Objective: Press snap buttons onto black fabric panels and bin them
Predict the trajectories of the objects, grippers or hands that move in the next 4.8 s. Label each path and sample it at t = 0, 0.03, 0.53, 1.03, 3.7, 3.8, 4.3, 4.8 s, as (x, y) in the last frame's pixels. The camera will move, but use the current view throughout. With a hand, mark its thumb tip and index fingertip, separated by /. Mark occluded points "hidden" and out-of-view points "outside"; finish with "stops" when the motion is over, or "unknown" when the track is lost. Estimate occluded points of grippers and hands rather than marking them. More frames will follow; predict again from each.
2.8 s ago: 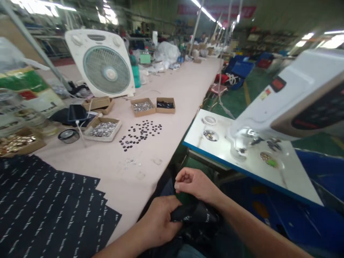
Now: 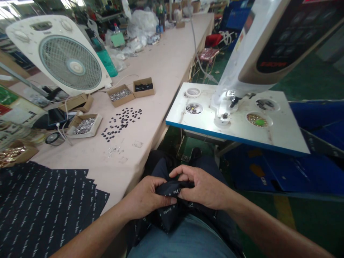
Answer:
black printed fabric panel: (171, 204) (171, 204) (176, 209) (169, 192) (226, 166) (226, 168) (237, 161) (233, 140)
left hand: (176, 201)/(169, 199) (176, 201)/(169, 199) (172, 204)/(172, 203) (164, 193)/(169, 188) (222, 160)/(211, 161) (224, 156)/(213, 156) (239, 141)/(232, 143) (241, 117)/(235, 121)
right hand: (180, 194)/(170, 179) (180, 194)/(171, 178) (176, 188)/(173, 187) (170, 171)/(169, 174) (236, 121)/(233, 116) (223, 150)/(223, 126) (241, 139)/(228, 141) (239, 112)/(236, 120)

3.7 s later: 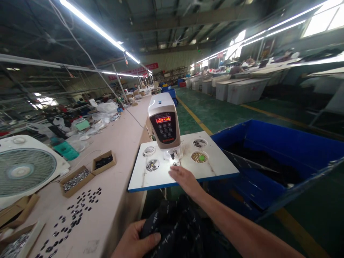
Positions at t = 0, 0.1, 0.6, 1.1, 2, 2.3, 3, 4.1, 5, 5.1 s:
black printed fabric panel: (175, 231) (174, 233) (182, 218) (181, 189) (180, 185) stops
left hand: (164, 228)/(164, 230) (167, 220)/(165, 222) (176, 196)/(177, 196) (177, 167)/(177, 170) (175, 162)/(175, 165) (176, 163)/(175, 165) (176, 162)/(174, 165) (176, 164)/(172, 165) (173, 164)/(171, 164) (172, 164)/(171, 164)
right hand: (169, 177)/(169, 170) (166, 212)/(162, 185) (176, 193)/(173, 195) (176, 162)/(179, 167) (176, 158)/(176, 162) (176, 157)/(177, 162) (176, 158)/(178, 162) (176, 158)/(179, 162) (176, 158)/(177, 158) (177, 158)/(177, 158)

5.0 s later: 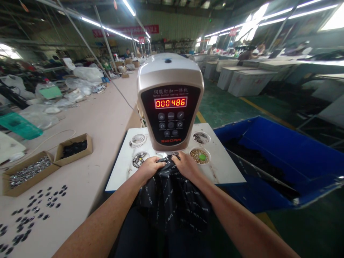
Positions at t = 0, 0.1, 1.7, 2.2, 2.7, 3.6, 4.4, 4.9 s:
black printed fabric panel: (173, 193) (173, 194) (281, 167) hidden hidden hidden hidden hidden
right hand: (173, 156)/(172, 155) (173, 156)/(172, 155) (322, 178)/(333, 180) outside/(160, 245) outside unknown

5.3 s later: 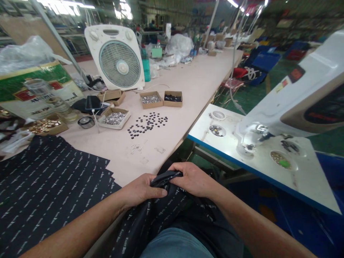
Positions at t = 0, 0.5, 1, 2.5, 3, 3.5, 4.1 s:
black printed fabric panel: (169, 208) (170, 189) (177, 179) (197, 220) (193, 231) (191, 231) (179, 222)
small metal snap part: hidden hidden (146, 133) (195, 217) (191, 219) hidden hidden
left hand: (167, 194)/(168, 193) (166, 183)/(165, 185) (169, 199)/(160, 197) (184, 234)/(191, 226) (181, 230)/(189, 224) (173, 220)/(181, 221) (193, 233)/(186, 229)
right hand: (173, 178)/(167, 179) (167, 174)/(163, 171) (146, 134)/(146, 132) (201, 223)/(195, 208) (194, 220)/(187, 210) outside/(188, 204) (195, 226)/(184, 203)

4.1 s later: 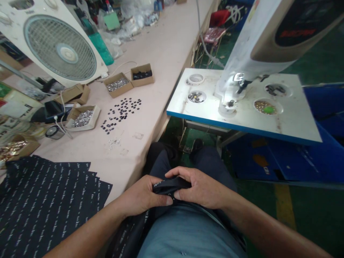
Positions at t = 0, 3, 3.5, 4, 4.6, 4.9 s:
black printed fabric panel: (161, 197) hidden hidden (234, 147) (231, 141) (222, 134)
right hand: (176, 197)/(165, 180) (244, 91)/(248, 92) (246, 90)/(246, 89) (218, 161)/(218, 126) (245, 121)/(240, 124) (243, 105)/(241, 112)

